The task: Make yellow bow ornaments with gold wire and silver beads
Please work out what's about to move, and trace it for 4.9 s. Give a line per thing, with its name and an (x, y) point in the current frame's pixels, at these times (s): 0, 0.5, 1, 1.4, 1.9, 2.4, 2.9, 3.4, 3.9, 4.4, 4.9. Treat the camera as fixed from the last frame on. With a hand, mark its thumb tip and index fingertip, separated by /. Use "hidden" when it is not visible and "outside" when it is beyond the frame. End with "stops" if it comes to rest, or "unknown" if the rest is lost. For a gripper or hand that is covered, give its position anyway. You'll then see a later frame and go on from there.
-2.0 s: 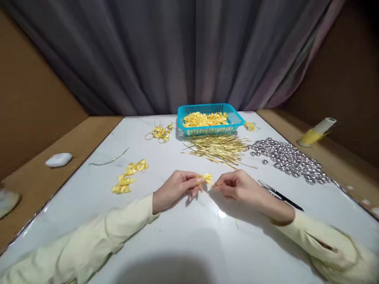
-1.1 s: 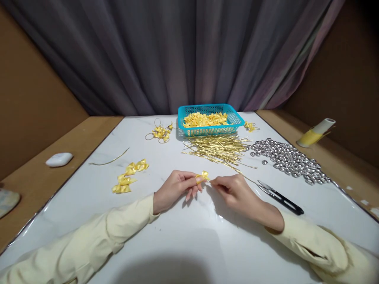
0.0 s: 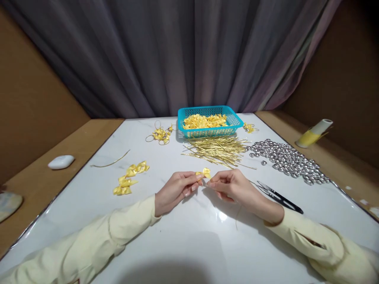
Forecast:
yellow ribbon bow: (204, 174) (203, 174) (207, 178) (206, 178) (205, 186) (209, 180) (209, 184) (210, 192) stops
sewing needle with thread: (205, 184) (208, 180) (209, 181) hidden hidden hidden (216, 179) hidden hidden hidden (248, 142)
left hand: (203, 176)/(202, 186) (204, 176)/(202, 188) (208, 181)/(205, 192) (205, 179)/(207, 184) (207, 182)/(207, 179) (205, 179)/(214, 191) (206, 182)/(211, 194) (210, 188)/(212, 203) (211, 186)/(211, 199) (211, 186)/(211, 200) (210, 187)/(210, 203)
right hand: (210, 185)/(212, 191) (222, 188)/(216, 194) (223, 188)/(215, 194) (212, 183)/(212, 185) (208, 193)/(211, 191) (213, 183)/(214, 188) (220, 178)/(218, 184) (211, 184)/(214, 192) (213, 176)/(217, 186) (209, 179)/(214, 195) (248, 143)/(256, 154)

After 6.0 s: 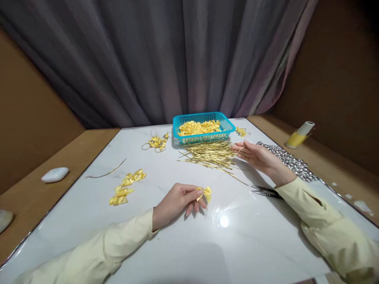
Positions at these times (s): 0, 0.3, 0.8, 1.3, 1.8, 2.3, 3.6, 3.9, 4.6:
yellow ribbon bow: (205, 193) (208, 199) (234, 184) (258, 174) (258, 175) (258, 174) (256, 174) (252, 176) (217, 164)
sewing needle with thread: (239, 151) (241, 146) (258, 153) (267, 156) hidden hidden (253, 159) (260, 148) hidden
left hand: (205, 191)/(206, 208) (207, 195)/(206, 210) (232, 180)/(233, 193) (257, 171)/(260, 176) (257, 173)/(259, 176) (256, 173)/(259, 176) (255, 173)/(258, 175) (251, 174)/(254, 178) (213, 162)/(214, 172)
right hand: (243, 142)/(237, 146) (242, 143)/(237, 149) (260, 152)/(257, 157) (269, 156)/(272, 160) (265, 155)/(267, 158) (267, 155)/(269, 158) (253, 162)/(255, 163) (261, 149)/(262, 151) unknown

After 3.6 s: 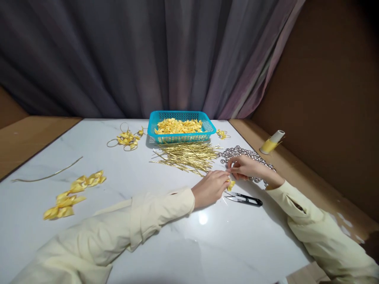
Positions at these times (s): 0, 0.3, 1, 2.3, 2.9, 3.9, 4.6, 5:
yellow ribbon bow: (230, 185) (226, 187) (187, 176) (195, 197) stops
sewing needle with thread: (229, 168) (235, 158) hidden (217, 71) (222, 87) (211, 190) (204, 190) (204, 189)
silver bead: (232, 166) (235, 161) hidden (192, 203) (194, 205) (193, 206) (191, 206) (188, 204)
left hand: (229, 183)/(233, 185) (225, 185)/(228, 189) (182, 174)/(183, 185) (192, 194)/(199, 206) (197, 201)/(201, 209) (197, 201)/(196, 206) (196, 197)/(197, 205) (194, 190)/(198, 203)
right hand: (228, 171)/(231, 172) (236, 159)/(237, 161) unknown

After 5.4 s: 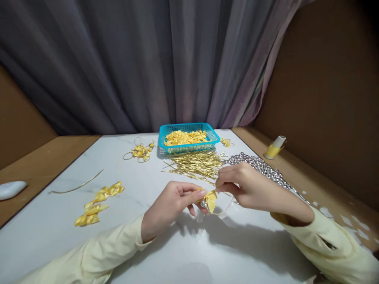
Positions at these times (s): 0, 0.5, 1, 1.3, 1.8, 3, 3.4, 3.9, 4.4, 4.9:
yellow ribbon bow: (209, 200) (210, 202) (209, 201) (211, 197) (211, 195) (208, 201) (211, 194) (203, 182) (202, 178) (209, 188)
sewing needle with thread: (214, 192) (215, 193) (214, 193) (218, 192) (218, 190) (216, 195) (220, 190) (243, 178) (214, 138) (215, 115)
silver bead: (204, 204) (204, 207) (202, 206) (205, 206) (204, 207) (201, 208) (208, 208) (210, 193) (200, 184) (206, 193)
left hand: (208, 192)/(215, 198) (209, 194)/(214, 204) (208, 193)/(212, 204) (209, 191)/(214, 201) (208, 191)/(214, 206) (205, 193)/(211, 209) (207, 189)/(214, 204) (199, 180)/(204, 189) (198, 176)/(203, 186) (207, 183)/(215, 190)
right hand: (228, 187)/(222, 198) (220, 186)/(224, 198) (226, 189)/(223, 202) (236, 194)/(227, 208) (237, 189)/(227, 201) (234, 197)/(223, 206) (237, 188)/(228, 199) (246, 181)/(248, 194) (222, 144)/(224, 159) (217, 123)/(218, 129)

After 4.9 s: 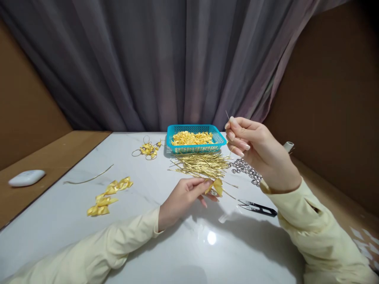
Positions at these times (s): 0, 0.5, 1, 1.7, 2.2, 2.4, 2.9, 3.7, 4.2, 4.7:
sewing needle with thread: (227, 116) (227, 112) (230, 114) (260, 155) (231, 189) (223, 190) (222, 191) (219, 191) (218, 189) (222, 186)
left hand: (214, 182)/(221, 190) (215, 187)/(220, 197) (220, 194)/(224, 197) (215, 187)/(218, 196) (216, 188)/(217, 195) (216, 188)/(218, 196) (217, 190)/(219, 199) (215, 186)/(220, 195) (213, 184)/(219, 188) (214, 182)/(219, 191)
right hand: (229, 124)/(229, 130) (228, 119)/(227, 125) (231, 121)/(229, 125) (261, 157)/(261, 163) (238, 187)/(239, 195) (230, 189)/(229, 196) (228, 189)/(227, 197) (223, 190)/(225, 198) (221, 188)/(221, 195) (227, 190)/(226, 195)

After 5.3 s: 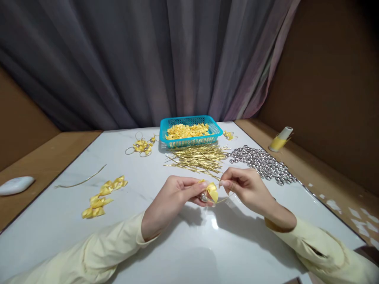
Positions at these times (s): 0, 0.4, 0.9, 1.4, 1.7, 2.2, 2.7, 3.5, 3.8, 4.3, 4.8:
yellow ribbon bow: (211, 191) (213, 189) (214, 187) (215, 190) (218, 196) (218, 189) (220, 197) (219, 189) (217, 189) (218, 191) (217, 187)
sewing needle with thread: (219, 185) (221, 184) (222, 183) (224, 186) (225, 190) (221, 180) (225, 189) (226, 182) (225, 181) (227, 185) (228, 184)
silver bead: (204, 196) (208, 195) (209, 194) (210, 199) (211, 206) (211, 203) (212, 211) (208, 201) (208, 203) (207, 203) (207, 200)
left hand: (210, 182)/(215, 198) (210, 182)/(218, 192) (211, 186)/(221, 194) (212, 190)/(221, 201) (214, 195)/(222, 209) (215, 191)/(223, 205) (218, 198)/(225, 214) (215, 190)/(224, 200) (215, 192)/(223, 202) (215, 193)/(223, 205) (214, 190)/(222, 200)
right hand: (220, 181)/(225, 190) (223, 179)/(227, 189) (224, 179)/(229, 188) (226, 180)/(231, 190) (227, 182)/(231, 193) (224, 172)/(228, 185) (227, 180)/(233, 193) (229, 174)/(233, 188) (227, 175)/(232, 189) (230, 179)/(236, 193) (234, 177)/(239, 191)

